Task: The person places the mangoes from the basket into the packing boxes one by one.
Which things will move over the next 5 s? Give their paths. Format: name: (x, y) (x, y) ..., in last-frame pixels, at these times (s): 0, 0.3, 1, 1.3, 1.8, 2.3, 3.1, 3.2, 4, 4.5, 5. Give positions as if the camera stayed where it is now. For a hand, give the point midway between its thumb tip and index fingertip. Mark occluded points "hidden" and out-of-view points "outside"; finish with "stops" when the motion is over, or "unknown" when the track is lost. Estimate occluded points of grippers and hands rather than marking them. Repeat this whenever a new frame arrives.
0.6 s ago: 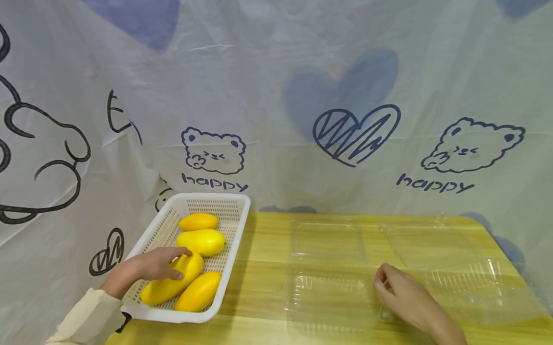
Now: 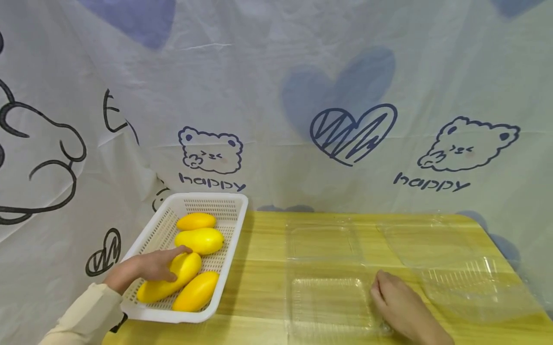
large yellow mango: (170, 278) (170, 278) (172, 282) (172, 282) (171, 281) (172, 261) (184, 239) (185, 236) (197, 224) (215, 225) (241, 231)
clear plastic clamshell box: (327, 283) (325, 281) (322, 273) (318, 267) (316, 264) stops
left hand: (189, 261) (189, 262) (193, 262) (193, 263) (192, 262) (191, 243) (193, 215) (193, 213) (199, 208) (218, 211) (246, 220)
right hand: (367, 282) (365, 285) (360, 278) (355, 273) (352, 267) stops

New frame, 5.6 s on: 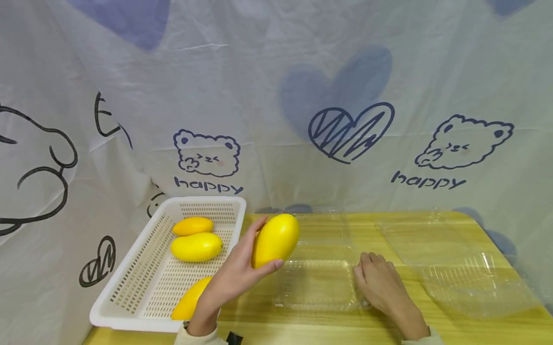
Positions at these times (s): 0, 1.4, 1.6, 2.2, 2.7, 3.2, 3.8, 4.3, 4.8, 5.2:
large yellow mango: (274, 244) (316, 268) (318, 274) (318, 284) (317, 287) stops
left hand: (275, 235) (314, 257) (316, 261) (321, 272) (320, 274) (318, 276) (306, 275) (269, 256) (228, 252) (221, 256)

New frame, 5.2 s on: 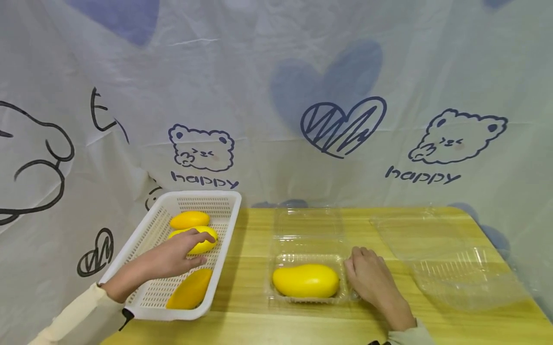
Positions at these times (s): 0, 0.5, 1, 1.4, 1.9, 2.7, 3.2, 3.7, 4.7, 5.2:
small orange-yellow mango: (190, 290) (190, 290) (190, 290) (189, 292) (189, 292) (183, 269) (196, 244) (218, 228) (264, 227) (280, 231)
left hand: (214, 249) (213, 263) (207, 277) (206, 284) (205, 285) (201, 259) (211, 237) (230, 220) (271, 218) (286, 224)

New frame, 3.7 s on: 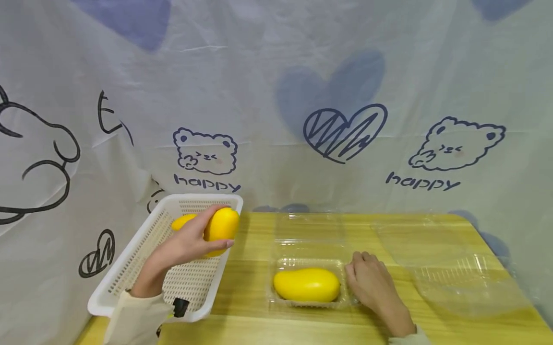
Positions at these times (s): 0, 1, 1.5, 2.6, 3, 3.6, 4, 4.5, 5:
small orange-yellow mango: (220, 230) (266, 229) (281, 233) (291, 236) (300, 248) (303, 254) (303, 257) stops
left hand: (232, 222) (273, 221) (287, 227) (293, 225) (303, 243) (305, 245) (305, 248) (305, 249) (303, 252)

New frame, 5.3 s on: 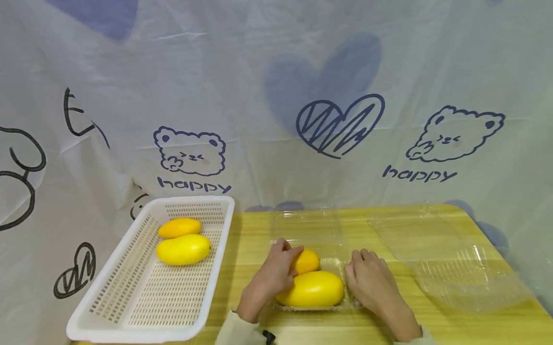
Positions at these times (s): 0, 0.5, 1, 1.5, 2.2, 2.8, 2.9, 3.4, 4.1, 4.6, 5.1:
large yellow mango: (310, 289) (310, 289) (310, 289) (310, 289) (310, 289) (310, 289) (310, 289) (310, 289) (308, 274) (306, 260) (307, 249)
small orange-yellow mango: (299, 263) (298, 262) (296, 264) (296, 264) (296, 264) (296, 264) (296, 264) (296, 264) (296, 251) (294, 239) (293, 229)
clear plastic clamshell box: (308, 263) (308, 263) (308, 263) (308, 263) (309, 262) (311, 261) (311, 260) (312, 254) (309, 247) (308, 241) (307, 236)
left hand: (296, 254) (295, 250) (271, 227) (268, 230) (272, 231) (273, 229) (272, 227) (273, 223) (270, 213) (275, 216) (280, 226)
right hand: (346, 261) (346, 262) (347, 263) (347, 263) (348, 263) (349, 264) (349, 264) (349, 262) (345, 250) (342, 238) (337, 221)

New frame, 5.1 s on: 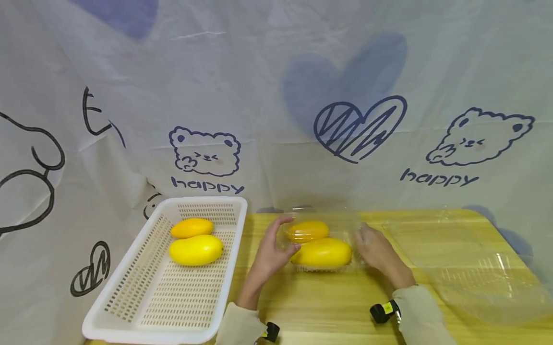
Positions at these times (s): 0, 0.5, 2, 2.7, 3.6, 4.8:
left hand: (293, 229) (292, 237) (320, 252) (350, 267) (355, 262) (355, 273)
right hand: (352, 225) (356, 232) (357, 246) (356, 249) (356, 255) (355, 250)

